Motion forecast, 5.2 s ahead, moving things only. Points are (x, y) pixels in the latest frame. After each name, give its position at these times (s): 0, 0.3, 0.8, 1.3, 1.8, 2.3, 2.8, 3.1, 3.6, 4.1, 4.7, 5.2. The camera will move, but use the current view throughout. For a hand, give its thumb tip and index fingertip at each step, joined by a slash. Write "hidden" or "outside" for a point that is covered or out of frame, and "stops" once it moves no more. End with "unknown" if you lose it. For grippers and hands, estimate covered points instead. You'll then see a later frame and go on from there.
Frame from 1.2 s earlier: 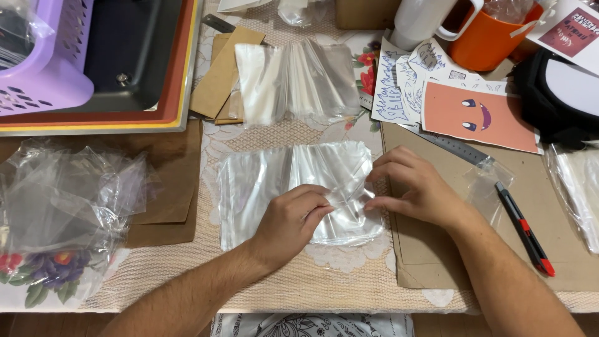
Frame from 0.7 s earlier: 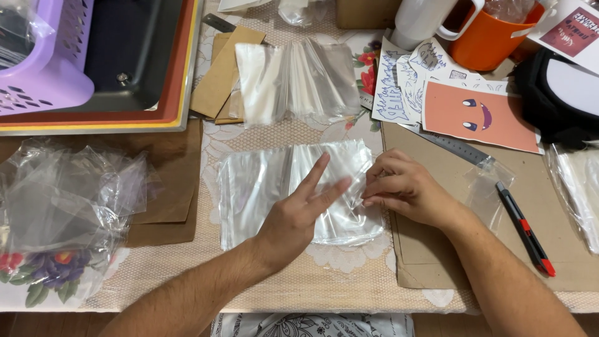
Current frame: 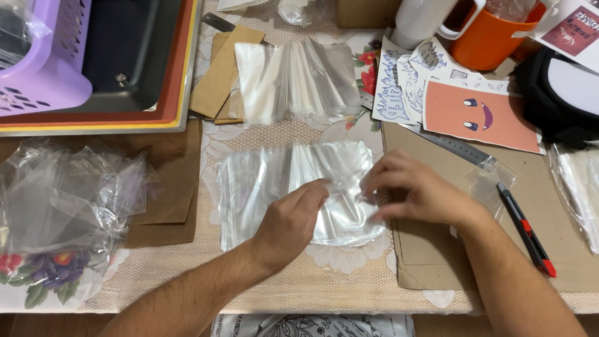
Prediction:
left hand: (321, 200)/(330, 197) (322, 207)/(341, 200) (333, 217)/(336, 211) (331, 213)/(319, 213) (328, 198)/(323, 203) (339, 220)/(343, 206) (317, 213)/(335, 217) (321, 214)/(340, 215) (328, 212)/(330, 213) (333, 215)/(323, 215) (328, 213)/(329, 211) (320, 212)/(336, 211)
right hand: (367, 217)/(366, 195) (358, 220)/(358, 214) (364, 199)/(361, 198) (366, 204)/(375, 186) (367, 204)/(366, 198) (369, 193)/(371, 190) (367, 230)/(364, 208) (359, 216)/(362, 210) (369, 195)/(374, 191) (365, 206)/(371, 185) (367, 192)/(366, 189) (369, 226)/(367, 205)

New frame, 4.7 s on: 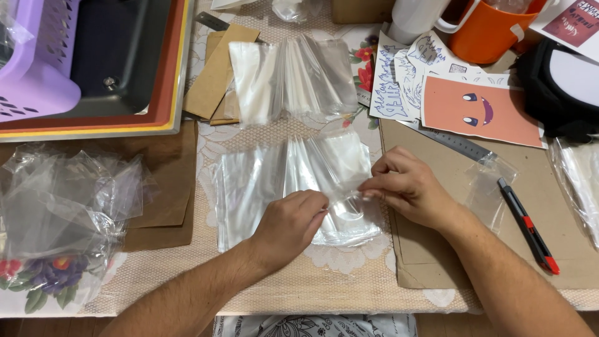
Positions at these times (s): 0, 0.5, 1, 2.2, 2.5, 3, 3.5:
left hand: (325, 212)/(326, 211) (316, 212)/(333, 211) (338, 229)/(333, 211) (330, 211)/(321, 210) (322, 199)/(321, 195) (333, 217)/(333, 205) (325, 208)/(326, 204)
right hand: (364, 191)/(363, 188) (366, 225)/(364, 204) (357, 214)/(355, 210) (367, 208)/(368, 200) (369, 208)/(368, 200) (367, 198)/(366, 192) (374, 210)/(376, 185)

